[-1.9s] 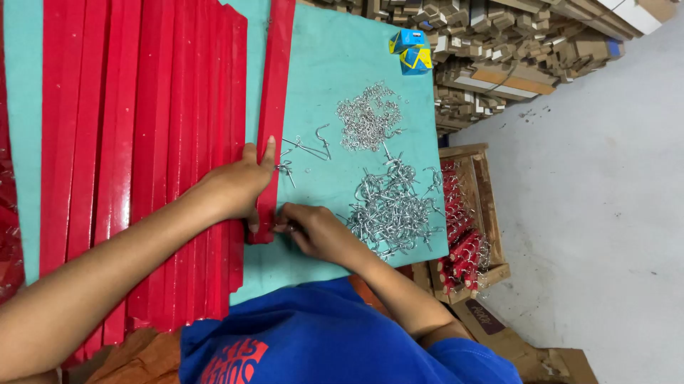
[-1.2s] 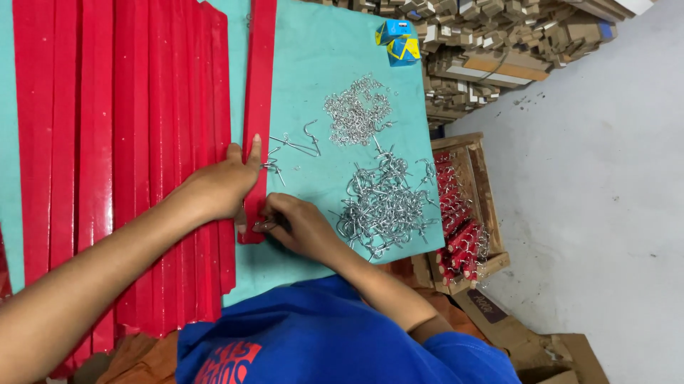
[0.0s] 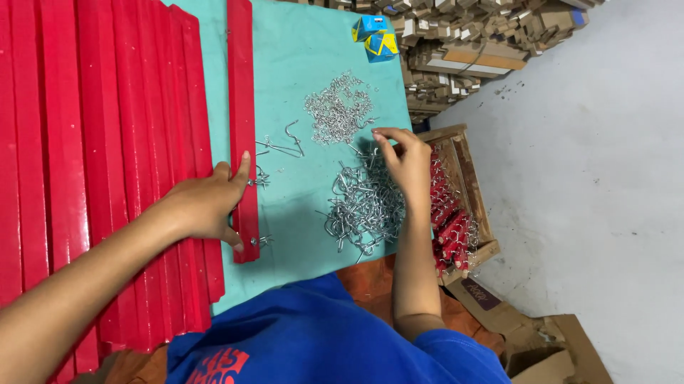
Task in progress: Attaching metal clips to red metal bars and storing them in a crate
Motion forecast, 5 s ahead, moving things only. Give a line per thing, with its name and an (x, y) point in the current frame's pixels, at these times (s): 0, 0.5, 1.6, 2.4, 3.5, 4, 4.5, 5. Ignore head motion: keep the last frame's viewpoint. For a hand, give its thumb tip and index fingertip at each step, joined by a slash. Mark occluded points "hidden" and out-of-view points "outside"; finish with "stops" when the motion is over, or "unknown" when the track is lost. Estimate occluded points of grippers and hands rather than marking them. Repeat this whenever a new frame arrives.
silver metal hook: (375, 140) (267, 122) (255, 117) (253, 122) stops
silver metal hook: hidden hidden hidden hidden (283, 93) (256, 68) (253, 60) (252, 66)
right hand: (373, 136)/(371, 133) (267, 125)/(269, 113) (253, 123)/(253, 118) (256, 145)/(256, 110) (283, 97)/(283, 87) (256, 68)/(256, 60) (256, 63)/(255, 65) (246, 89)/(238, 49)

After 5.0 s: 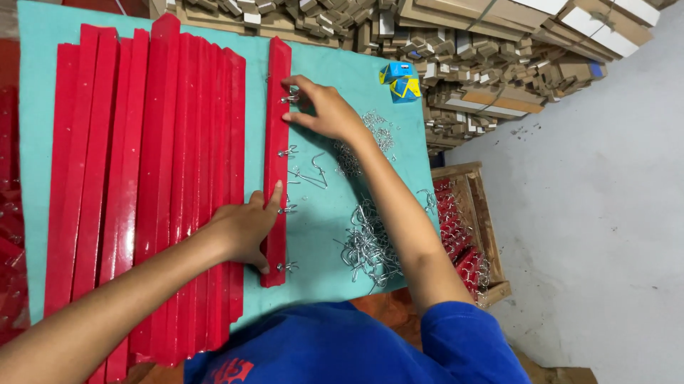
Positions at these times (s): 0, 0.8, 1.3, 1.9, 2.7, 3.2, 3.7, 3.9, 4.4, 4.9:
silver metal hook: (290, 98) (276, 96) stops
silver metal hook: hidden (418, 195) (383, 145) (293, 65) (297, 65) (296, 55) hidden hidden hidden hidden
left hand: (262, 277)/(279, 187) (260, 271)/(276, 188) (261, 275)/(278, 188) (267, 281)/(282, 190) (269, 277)/(282, 193) (284, 266)/(281, 190) (285, 258)/(278, 187) (287, 259)/(279, 186) (289, 259)/(281, 186) (294, 262)/(281, 186)
right hand: (283, 119)/(281, 83) (410, 199)/(412, 198) (382, 141)/(391, 142) (296, 64)/(294, 61) (296, 59)/(297, 61) (295, 55)/(297, 61) (284, 56)/(284, 52) (280, 55)/(278, 46) (285, 55)/(285, 52) (282, 58)/(283, 53)

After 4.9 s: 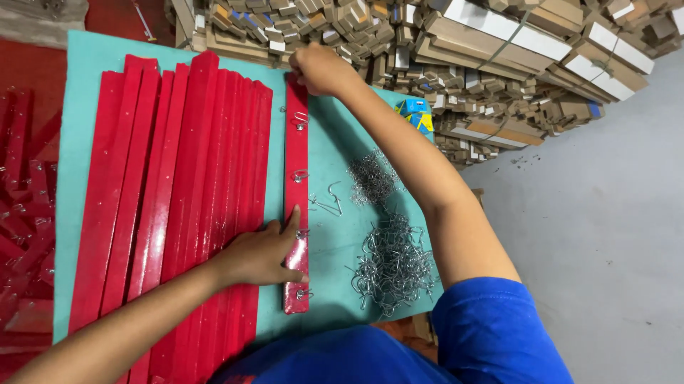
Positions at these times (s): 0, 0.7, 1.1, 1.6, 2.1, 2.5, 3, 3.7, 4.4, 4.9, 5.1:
red bar fitted with hooks: (296, 187) (294, 186) (293, 188) (293, 190) (294, 189) (298, 204) stops
silver metal hook: hidden hidden (318, 88) (317, 86) (320, 86) (326, 112) (336, 111) (335, 97) (332, 94) stops
left hand: (310, 281)/(300, 206) (309, 261)/(301, 194) (299, 265)/(301, 200) (291, 269)/(298, 207) (294, 267)/(305, 205) (301, 260)/(305, 195) (309, 143)/(295, 109) (306, 148)/(297, 117) (303, 148)/(294, 117) (305, 146)/(292, 114) (308, 145)/(292, 116)
right hand: (305, 81)/(306, 77) (306, 77)/(307, 76) (320, 86)/(324, 85) (315, 93)/(318, 93) (317, 95)/(321, 93) (320, 113)/(322, 109) (322, 109)/(325, 109) (321, 109)/(324, 113) (319, 109)/(321, 113) (323, 105)/(325, 104) (324, 107)/(323, 101)

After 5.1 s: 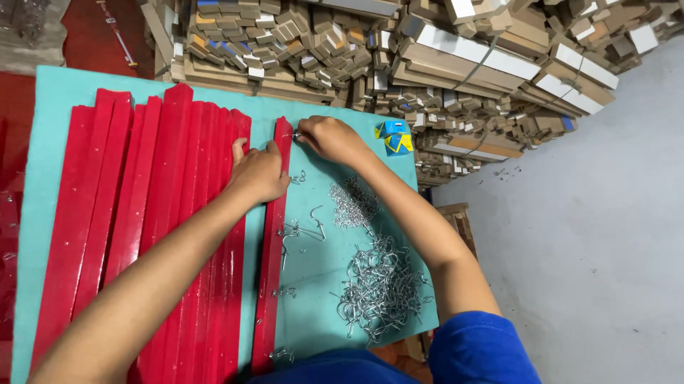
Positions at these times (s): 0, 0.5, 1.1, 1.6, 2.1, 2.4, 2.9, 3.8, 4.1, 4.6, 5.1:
red bar fitted with hooks: (274, 233) (275, 237) (275, 236) (277, 233) (273, 234) (272, 233) (287, 221) (418, 248) (498, 287) (476, 309) (456, 299)
silver metal hook: (296, 134) (286, 135) (287, 135) (287, 135) (285, 144) (327, 152) (327, 152) hidden hidden hidden hidden
left hand: (285, 176)/(269, 148) (283, 176)/(269, 148) (281, 177)/(269, 147) (282, 176)/(270, 145) (284, 171)/(270, 148) (283, 170)/(274, 155) (307, 128)/(309, 119) (475, 207)/(467, 167) (540, 320)/(509, 258) (481, 332)/(457, 311) (455, 301)/(442, 299)
right hand: (300, 138)/(299, 132) (299, 141)/(300, 137) (303, 140)/(299, 136) (299, 138)/(303, 135) (294, 137)/(295, 129) (309, 130)/(315, 99) (313, 184)/(293, 178) (422, 252)/(420, 229) (491, 285)/(498, 272) (500, 299)/(480, 298) (464, 299)/(460, 300)

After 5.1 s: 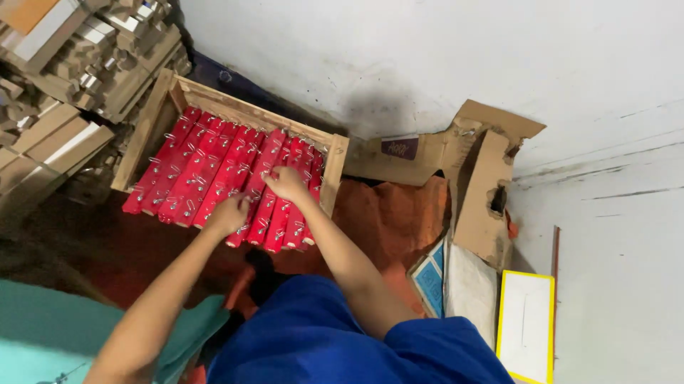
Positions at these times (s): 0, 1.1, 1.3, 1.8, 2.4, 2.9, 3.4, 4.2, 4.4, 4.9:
left hand: (250, 198)/(249, 201) (63, 267)/(16, 240) outside outside outside outside outside unknown
right hand: (259, 180)/(267, 175) (115, 261)/(73, 215) outside outside outside outside outside outside outside outside

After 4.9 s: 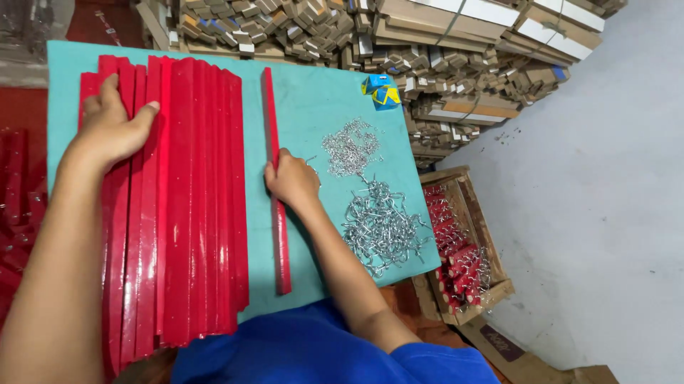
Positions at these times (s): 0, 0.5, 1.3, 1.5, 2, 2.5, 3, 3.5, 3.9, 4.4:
plain glossy red bar: (276, 177) (302, 176) (296, 177) (290, 179) (286, 179) (288, 175) (290, 179) stops
left hand: (153, 103)/(111, 76) (150, 106)/(100, 74) (114, 137)/(78, 87) (110, 135)/(103, 97) (126, 124)/(103, 85) (285, 189)/(298, 163) (295, 207)/(298, 185) (295, 217)/(295, 185) stops
right hand: (270, 164)/(282, 166) (291, 159)/(310, 165) (290, 173)/(305, 172) (284, 175)/(300, 173) (276, 175)/(294, 175) (344, 155)/(347, 145) (344, 140)/(346, 139) (287, 104)/(283, 99) (281, 106)/(283, 101) (279, 107)/(275, 90)

